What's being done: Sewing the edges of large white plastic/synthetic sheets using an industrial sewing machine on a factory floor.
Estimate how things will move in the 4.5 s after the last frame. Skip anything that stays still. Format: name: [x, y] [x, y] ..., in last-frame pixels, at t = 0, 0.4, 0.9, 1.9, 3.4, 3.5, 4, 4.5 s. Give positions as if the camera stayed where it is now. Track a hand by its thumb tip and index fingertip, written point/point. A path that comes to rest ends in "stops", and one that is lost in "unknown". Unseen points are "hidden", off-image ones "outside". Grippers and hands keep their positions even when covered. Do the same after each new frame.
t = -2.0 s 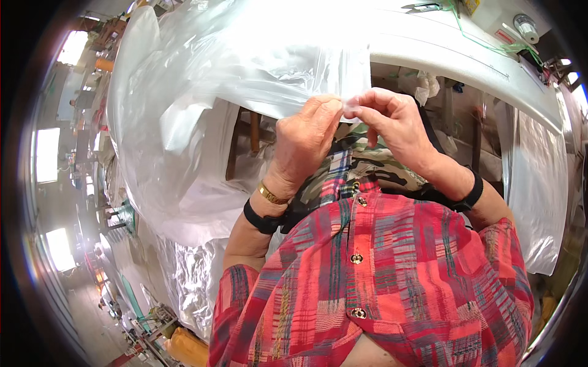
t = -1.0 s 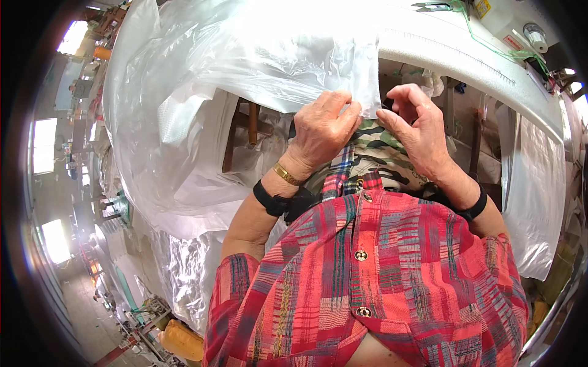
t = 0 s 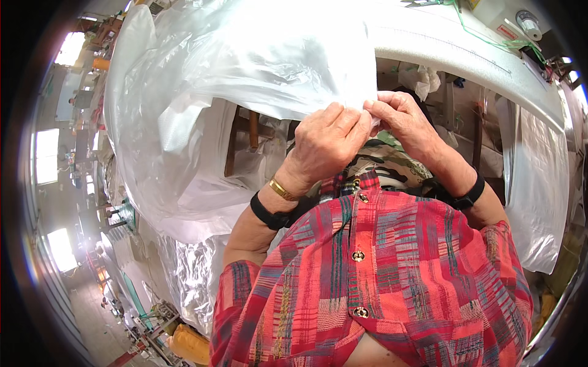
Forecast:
large translucent white layered plastic sheet: [237, 64] [237, 65] [228, 67] [227, 70] [223, 35] [224, 34] [224, 33] [221, 23]
left hand: [355, 128]/[363, 119] [325, 135]/[333, 120] [367, 156]/[382, 120] [365, 121]/[375, 119] [335, 74]/[336, 74] [337, 60]/[336, 59] [346, 0]/[342, 4] outside
right hand: [368, 98]/[365, 122] [372, 103]/[362, 109] [365, 105]/[363, 112] [360, 95]/[366, 109] [350, 9]/outside [352, 10]/outside [359, 3]/outside outside

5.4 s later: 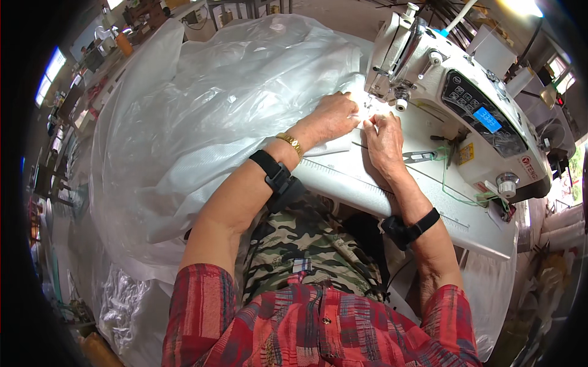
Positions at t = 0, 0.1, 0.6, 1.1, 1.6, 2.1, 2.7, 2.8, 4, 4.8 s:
large translucent white layered plastic sheet: [241, 108] [242, 108] [240, 108] [239, 109] [238, 110] [233, 114] [241, 105] [241, 106] [237, 114] [260, 122]
left hand: [358, 122]/[351, 115] [358, 121]/[349, 116] [359, 124]/[350, 119] [356, 123]/[350, 117] [355, 120]/[348, 115] [351, 114]/[351, 111] [350, 111]/[350, 106] [350, 111]/[350, 105] [353, 100]/[352, 95] [206, 93]/[206, 84]

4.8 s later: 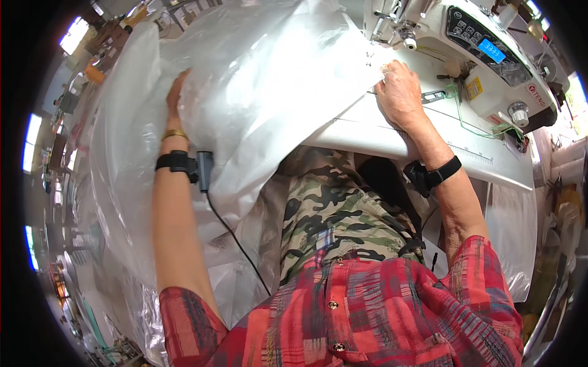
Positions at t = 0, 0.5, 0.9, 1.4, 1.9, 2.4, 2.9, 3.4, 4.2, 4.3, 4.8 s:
large translucent white layered plastic sheet: [262, 96] [250, 124] [212, 145] [233, 152] [241, 163] [234, 160] [227, 165] [238, 159] [244, 175] [244, 175] [241, 180]
left hand: [197, 83]/[195, 76] [159, 169]/[158, 166] [114, 219]/[107, 217] [235, 103]/[235, 89] [201, 111]/[200, 98] [252, 177]/[246, 177] [265, 183]/[256, 180] [202, 185]/[196, 191] [332, 220]/[321, 174] [333, 223]/[322, 172] [326, 218]/[321, 209]
right hand: [377, 82]/[380, 77] [380, 118]/[372, 85] [333, 168]/[328, 127] [323, 184]/[338, 165] [320, 187]/[314, 179] [280, 148]/[280, 152] [306, 107]/[292, 116] [294, 125]/[280, 127] [298, 298]/[293, 277] [299, 299]/[296, 278] [362, 196]/[371, 201]

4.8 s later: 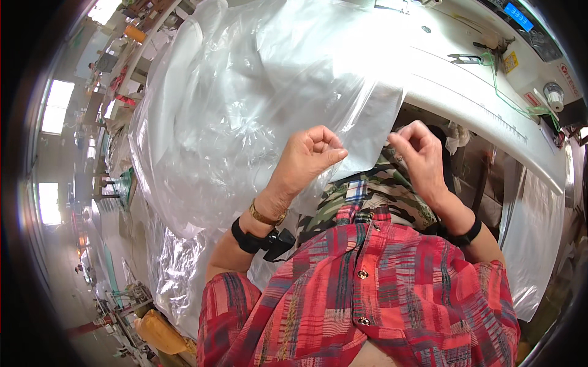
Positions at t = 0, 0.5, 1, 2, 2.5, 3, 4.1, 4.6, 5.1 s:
large translucent white layered plastic sheet: [266, 110] [262, 118] [256, 117] [268, 94] [274, 65] [285, 48] [275, 70] [273, 74] [283, 80]
left hand: [346, 155]/[343, 147] [358, 161]/[362, 152] [361, 163]/[356, 158] [358, 153]/[369, 147] [381, 70]/[385, 76] [386, 33]/[386, 31] [280, 49]/[282, 35] stops
right hand: [386, 141]/[396, 148] [362, 169]/[356, 172] [347, 208]/[349, 202] [386, 53]/[397, 44] [391, 52]/[396, 44] [400, 47]/[396, 36] [351, 84]/[356, 85] [314, 123]/[310, 117] [308, 181]/[311, 175]

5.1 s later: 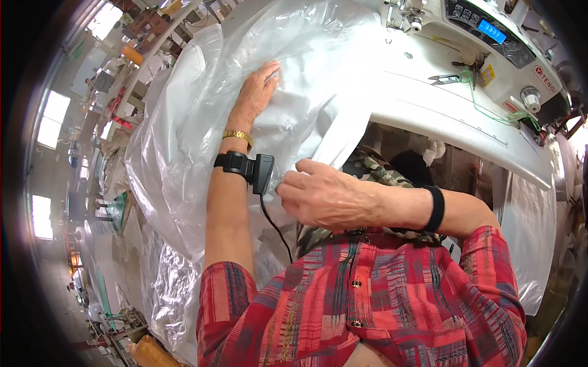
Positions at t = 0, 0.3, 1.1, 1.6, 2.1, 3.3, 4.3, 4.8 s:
large translucent white layered plastic sheet: [280, 110] [287, 125] [286, 106] [287, 120] [288, 126] [281, 134] [272, 119] [275, 130]
left hand: [274, 78]/[277, 65] [275, 78]/[276, 65] [278, 148]/[275, 153] [300, 186]/[294, 189] [337, 183]/[333, 167] [364, 187]/[362, 184] [337, 196]/[340, 192] [340, 198]/[346, 181]
right hand: [306, 203]/[309, 197] [369, 225]/[376, 215] [362, 62]/[355, 67] [346, 166]/[342, 171] [330, 214]/[328, 211] [363, 211]/[369, 207] [359, 171]/[353, 163] [379, 77]/[378, 74]

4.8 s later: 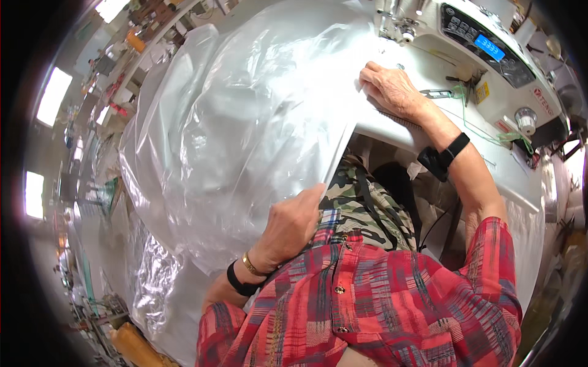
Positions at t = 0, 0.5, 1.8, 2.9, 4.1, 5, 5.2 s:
large translucent white layered plastic sheet: [257, 133] [275, 112] [265, 92] [264, 92] [256, 116] [253, 123] [252, 122]
left hand: [315, 205]/[322, 188] [327, 198]/[342, 187] [328, 71]/[331, 62] [268, 77]/[270, 65] [306, 102]/[309, 86] [325, 176]/[324, 171] [331, 185]/[332, 180]
right hand: [368, 86]/[367, 83] [372, 78]/[374, 74] [384, 78]/[382, 74] [314, 148]/[310, 138] [316, 193]/[308, 186] [330, 210]/[338, 206] [329, 220]/[333, 213]

